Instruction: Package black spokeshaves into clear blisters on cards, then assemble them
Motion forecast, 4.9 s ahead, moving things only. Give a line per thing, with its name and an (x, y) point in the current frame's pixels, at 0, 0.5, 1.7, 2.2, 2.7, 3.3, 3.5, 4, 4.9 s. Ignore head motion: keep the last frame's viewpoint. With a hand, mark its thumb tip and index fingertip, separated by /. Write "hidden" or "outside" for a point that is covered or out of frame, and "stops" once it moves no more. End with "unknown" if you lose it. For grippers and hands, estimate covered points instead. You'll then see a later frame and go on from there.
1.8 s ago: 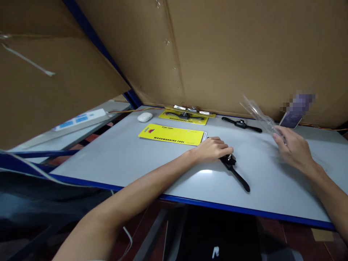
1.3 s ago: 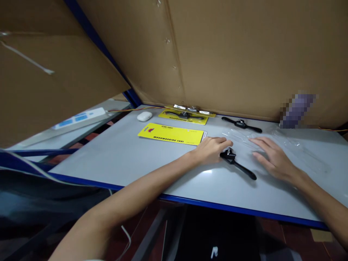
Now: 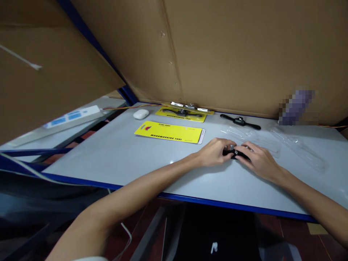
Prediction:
right hand: (238, 156)/(233, 149) (240, 154)/(234, 150) (237, 150)/(231, 150) (238, 147)/(231, 147) (238, 151)/(231, 151) (236, 152)/(233, 148) (240, 151)/(231, 151) (236, 152)/(232, 150) (243, 143)/(239, 146)

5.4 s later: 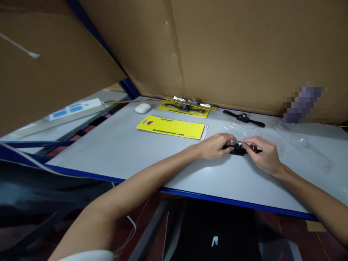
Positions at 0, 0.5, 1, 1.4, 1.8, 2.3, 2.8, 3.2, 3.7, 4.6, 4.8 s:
right hand: (244, 143)/(240, 145) (244, 145)/(239, 143) (243, 147)/(237, 145) (244, 146)/(237, 144) (244, 148)/(235, 145) (243, 148)/(234, 149) (241, 151)/(230, 147) (238, 152)/(231, 148) stops

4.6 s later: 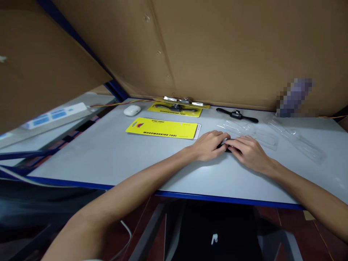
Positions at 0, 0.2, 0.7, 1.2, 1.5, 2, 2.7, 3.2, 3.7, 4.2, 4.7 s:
right hand: (230, 146)/(223, 145) (231, 148)/(225, 145) (233, 146)/(235, 148) (274, 111)/(273, 115) (294, 112)/(295, 116) (285, 111)/(287, 115) (277, 111)/(281, 115) (236, 151)/(227, 143) (236, 149)/(229, 143) (234, 148)/(233, 145) (230, 146)/(232, 146)

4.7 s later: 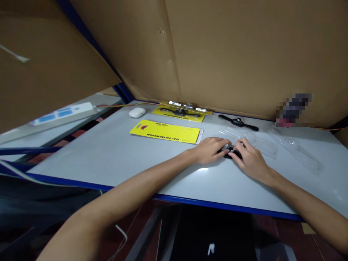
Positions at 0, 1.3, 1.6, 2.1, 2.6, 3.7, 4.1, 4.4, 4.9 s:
left hand: (228, 150)/(229, 148) (227, 155)/(230, 148) (227, 155)/(231, 148) (227, 153)/(230, 148) (227, 154)/(230, 148) (227, 154)/(230, 152) (227, 155)/(227, 155) (228, 154)/(232, 152) (228, 155)/(234, 148)
right hand: (231, 153)/(233, 152) (231, 153)/(232, 153) (231, 153)/(232, 154) (230, 152)/(233, 155) (231, 149)/(232, 155) (232, 155)/(228, 154) (229, 156)/(234, 159) (231, 152)/(234, 155) (241, 155)/(234, 150)

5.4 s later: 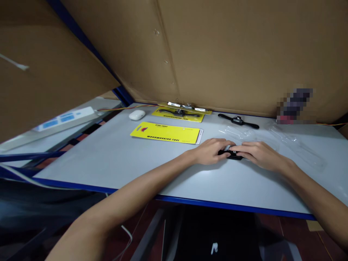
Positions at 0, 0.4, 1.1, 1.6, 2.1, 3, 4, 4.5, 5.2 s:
left hand: (229, 154)/(235, 147) (228, 154)/(235, 147) (228, 155)/(234, 152) (232, 160)/(225, 156) (230, 156)/(224, 159) (230, 157)/(229, 151) (227, 154)/(220, 156) (227, 155)/(226, 152) (228, 157)/(227, 153)
right hand: (238, 153)/(229, 152) (237, 153)/(230, 153) (233, 157)/(231, 156) (234, 159)/(242, 159) (234, 158)/(230, 150) (236, 158)/(231, 148) (237, 154)/(233, 151) (235, 153)/(234, 153) (235, 156)/(232, 151)

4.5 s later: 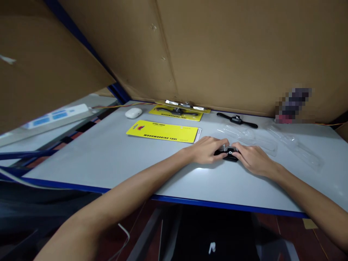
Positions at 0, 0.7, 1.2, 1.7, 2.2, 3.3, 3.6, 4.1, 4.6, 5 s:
right hand: (234, 152)/(233, 153) (233, 155)/(230, 150) (235, 154)/(228, 156) (235, 154)/(227, 159) (229, 154)/(232, 153) (240, 149)/(231, 154) (234, 153)/(228, 151) (233, 155)/(229, 151) (233, 154)/(230, 150) (237, 154)/(229, 155)

